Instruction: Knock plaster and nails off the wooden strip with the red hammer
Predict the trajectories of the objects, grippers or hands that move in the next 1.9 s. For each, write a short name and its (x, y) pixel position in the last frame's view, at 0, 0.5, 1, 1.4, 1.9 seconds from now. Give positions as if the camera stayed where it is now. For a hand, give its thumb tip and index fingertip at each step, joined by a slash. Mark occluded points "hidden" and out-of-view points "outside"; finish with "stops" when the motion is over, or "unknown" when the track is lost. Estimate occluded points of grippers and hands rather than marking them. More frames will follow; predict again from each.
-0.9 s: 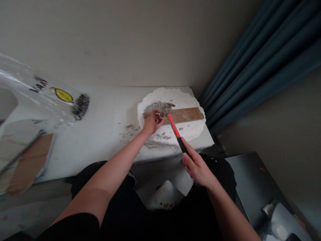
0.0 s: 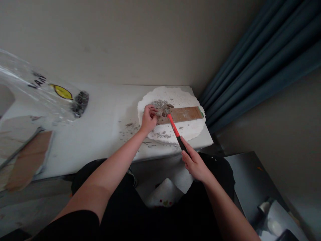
red and black claw hammer: hidden (177, 130) (184, 131) stops
left hand: (157, 115)/(154, 108) (144, 107)/(142, 101) (132, 141)/(134, 135) (134, 131)/(132, 128) (165, 118)/(164, 117)

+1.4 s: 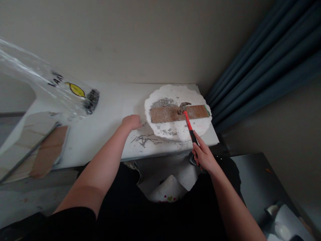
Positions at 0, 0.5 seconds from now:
left hand: (140, 127)/(139, 125) (171, 115)/(170, 115)

